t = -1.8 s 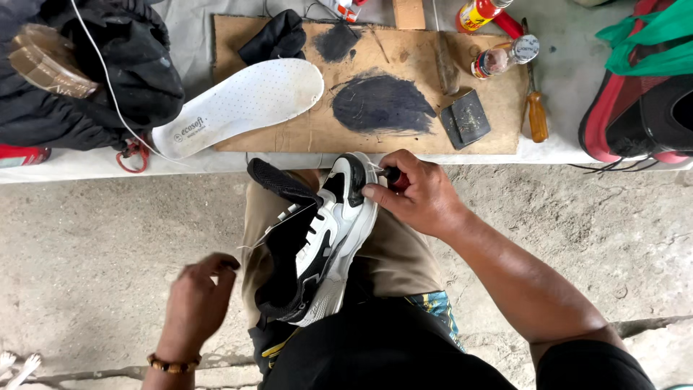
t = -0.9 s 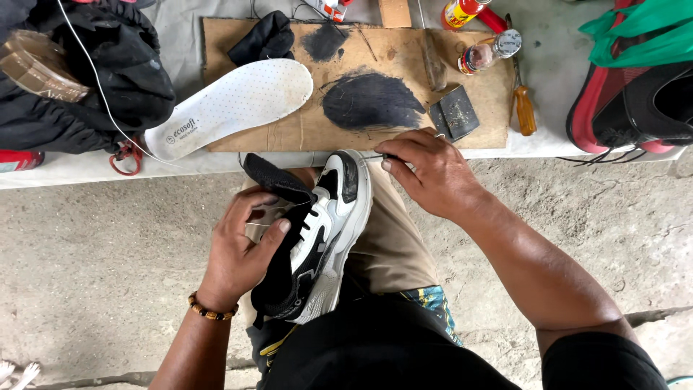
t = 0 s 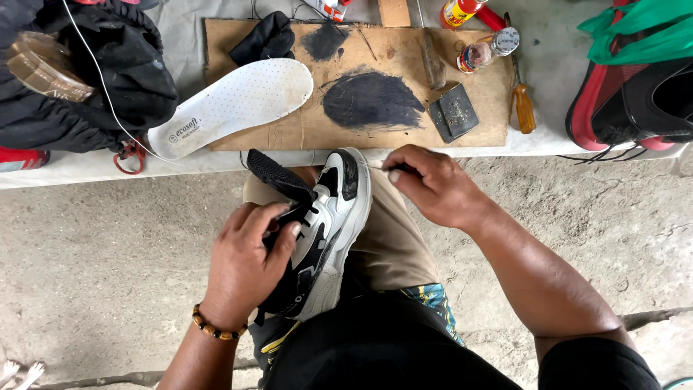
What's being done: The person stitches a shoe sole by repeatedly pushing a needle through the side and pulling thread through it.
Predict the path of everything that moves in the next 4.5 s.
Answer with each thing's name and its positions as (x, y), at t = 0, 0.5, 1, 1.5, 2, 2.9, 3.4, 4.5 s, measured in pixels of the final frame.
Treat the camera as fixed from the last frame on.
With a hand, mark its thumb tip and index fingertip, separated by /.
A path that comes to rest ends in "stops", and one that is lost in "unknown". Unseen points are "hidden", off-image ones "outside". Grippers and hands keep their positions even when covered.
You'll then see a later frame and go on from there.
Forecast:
black and white sneaker: (323, 236) (326, 257) (319, 304) (324, 253) (317, 240) (314, 240) (322, 237) (327, 234)
red-handled stitching awl: (398, 168) (444, 222) (429, 199) (457, 199) (445, 194) (423, 195) (387, 173) (396, 179)
white stitching thread: (375, 166) (433, 213) (413, 176) (456, 220) (426, 183) (274, 207) (376, 169) (267, 227)
left hand: (294, 225)/(286, 209) (347, 208)/(350, 183) (419, 166)/(426, 155) (322, 203)/(326, 177) (305, 190)/(299, 175) (259, 213)/(248, 205) (302, 231)/(300, 210) (344, 201)/(340, 191)
right hand: (394, 170)/(384, 165) (458, 224)/(419, 208) (409, 207)/(417, 202) (429, 199)/(421, 194) (430, 194)/(418, 165) (421, 153)/(415, 189) (348, 181)/(382, 168) (389, 185)/(376, 165)

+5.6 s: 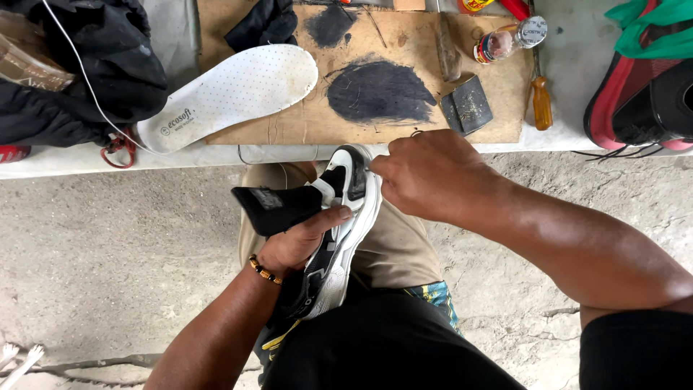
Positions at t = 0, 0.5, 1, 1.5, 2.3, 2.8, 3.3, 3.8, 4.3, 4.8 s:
black and white sneaker: (330, 234) (328, 231) (332, 233) (317, 236) (314, 240) (322, 240) (329, 233) (331, 231) (328, 234) (318, 236)
red-handled stitching awl: (379, 170) (390, 165) (373, 174) (384, 166) (384, 168) (378, 169) (376, 165) (412, 148) (403, 167) (401, 166)
white stitching thread: (284, 171) (284, 171) (284, 171) (272, 223) (258, 232) (275, 204) (249, 218) (387, 141) (393, 153) (251, 237)
left hand: (347, 193)/(349, 191) (341, 183)/(348, 182) (347, 193)/(347, 197) (267, 257)/(258, 229) (254, 266)/(256, 248) (282, 249)/(290, 230) (323, 224)/(330, 207) (319, 201)/(323, 191) (289, 239)/(306, 209) (236, 257)/(239, 236)
right hand: (388, 177)/(393, 181) (390, 170)/(377, 163) (376, 181)/(369, 174) (381, 177)/(376, 161) (381, 179)/(385, 163) (379, 180)/(384, 164) (376, 173)/(377, 157) (372, 181)/(418, 149) (371, 195)/(393, 169) (390, 176)/(387, 159)

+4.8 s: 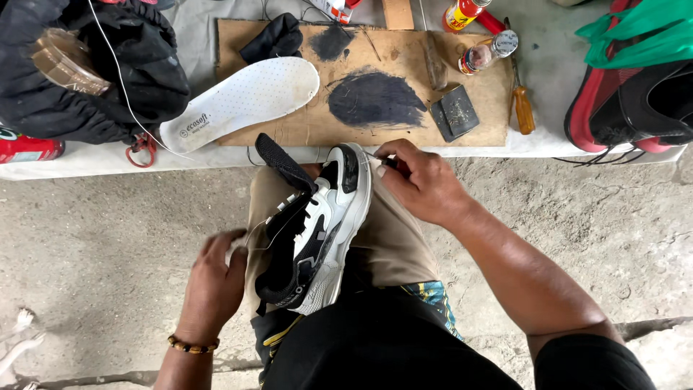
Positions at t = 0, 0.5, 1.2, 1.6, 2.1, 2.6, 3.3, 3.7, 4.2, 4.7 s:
red-handled stitching awl: (393, 163) (389, 165) (396, 168) (398, 167) (401, 168) (394, 163) (394, 163) (393, 163) (396, 168) (409, 173)
white stitching thread: (256, 230) (254, 226) (255, 223) (254, 221) (253, 222) (253, 221) (253, 222) (253, 222) (254, 222) (393, 167)
left hand: (241, 248)/(244, 231) (317, 231)/(301, 200) (324, 226)/(308, 195) stops
right hand: (383, 171)/(380, 157) (380, 171)/(374, 154) (390, 172)/(386, 160) (391, 171)/(387, 158) (398, 172)/(393, 162) (391, 167)/(385, 154) (390, 169)/(384, 157) (387, 168)/(383, 155) (391, 172)/(386, 159) (407, 180)/(393, 174)

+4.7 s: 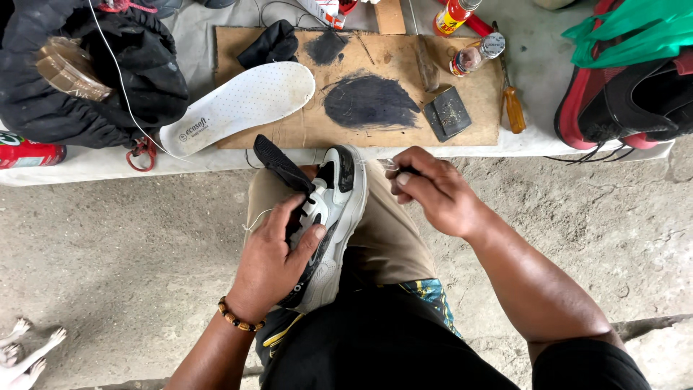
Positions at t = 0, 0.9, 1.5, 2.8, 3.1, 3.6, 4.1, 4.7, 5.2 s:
black and white sneaker: (325, 227) (306, 316) (320, 235) (317, 229) (315, 229) (324, 226) stops
red-handled stitching awl: (403, 171) (501, 200) (631, 237) (381, 170) (380, 172) (408, 187) (384, 178) (384, 173) (372, 166)
white stitching thread: (388, 165) (450, 210) (568, 263) (374, 166) (281, 229) (388, 180) (254, 210) stops
left hand: (322, 226)/(304, 194) (439, 205)/(448, 188) (292, 201)/(282, 188) (281, 231)/(262, 251) (260, 253)/(236, 280) (337, 184)/(331, 199) (337, 208)/(337, 191) (339, 203)/(338, 180) (344, 199)/(346, 186)
right hand: (402, 177)/(387, 173) (399, 196)/(400, 201) (660, 239)/(635, 233) (348, 175)/(381, 168) (349, 181)/(382, 166) (406, 188)/(394, 180) (377, 179)/(364, 161) (381, 172)/(366, 163) (375, 169)/(364, 173)

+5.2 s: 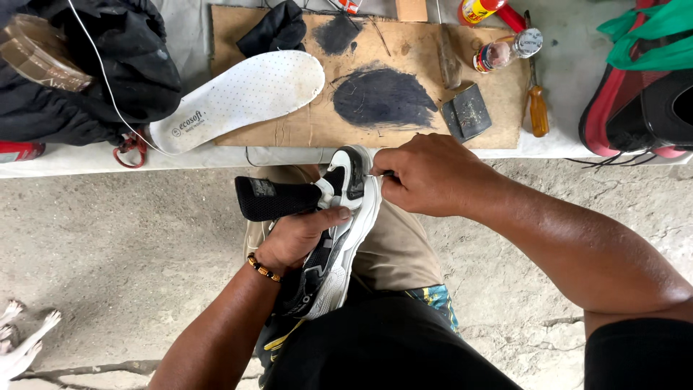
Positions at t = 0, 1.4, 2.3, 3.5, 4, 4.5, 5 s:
black and white sneaker: (331, 233) (328, 242) (331, 237) (325, 246) (330, 243) (332, 256) (337, 258)
red-handled stitching awl: (387, 174) (376, 173) (412, 159) (404, 169) (407, 177) (468, 240) (547, 375)
white stitching thread: (249, 233) (272, 225) (390, 160) (387, 180) (386, 174) (468, 199) (569, 372)
left hand: (355, 209)/(356, 192) (304, 247)/(316, 227) (331, 208)/(337, 200) (276, 258)/(267, 227) (327, 247)/(301, 211) (339, 241)/(332, 221) (333, 243)/(329, 233)
right hand: (390, 179)/(377, 181) (381, 185)/(385, 170) (374, 191)/(411, 152) (402, 170)/(389, 157) (404, 180)/(398, 167) (467, 222)/(445, 206) (531, 384)/(527, 345)

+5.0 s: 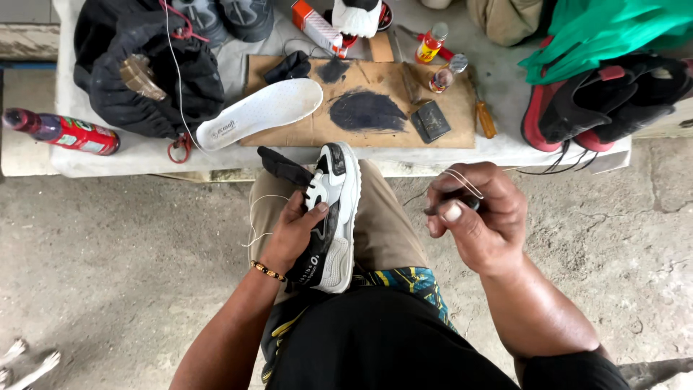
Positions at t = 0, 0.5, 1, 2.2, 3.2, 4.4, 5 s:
black and white sneaker: (327, 219) (319, 222) (319, 216) (323, 197) (323, 197) (326, 202) (322, 203)
red-handled stitching awl: (459, 203) (513, 235) (365, 169) (395, 147) (368, 158) (348, 157) (350, 153)
white stitching thread: (463, 182) (224, 268) (271, 194) (269, 187) (268, 193) hidden (270, 186)
left hand: (323, 204)/(320, 198) (315, 206)/(316, 194) (297, 218)/(280, 234) (308, 208)/(300, 199) (332, 176)/(333, 177) (342, 176)/(339, 176) (295, 207)/(276, 200)
right hand: (449, 208)/(445, 188) (531, 223)/(645, 152) (357, 171)/(355, 164) (366, 145)/(375, 139) (363, 160)/(349, 151) (353, 159)/(349, 158) (354, 159)/(350, 150)

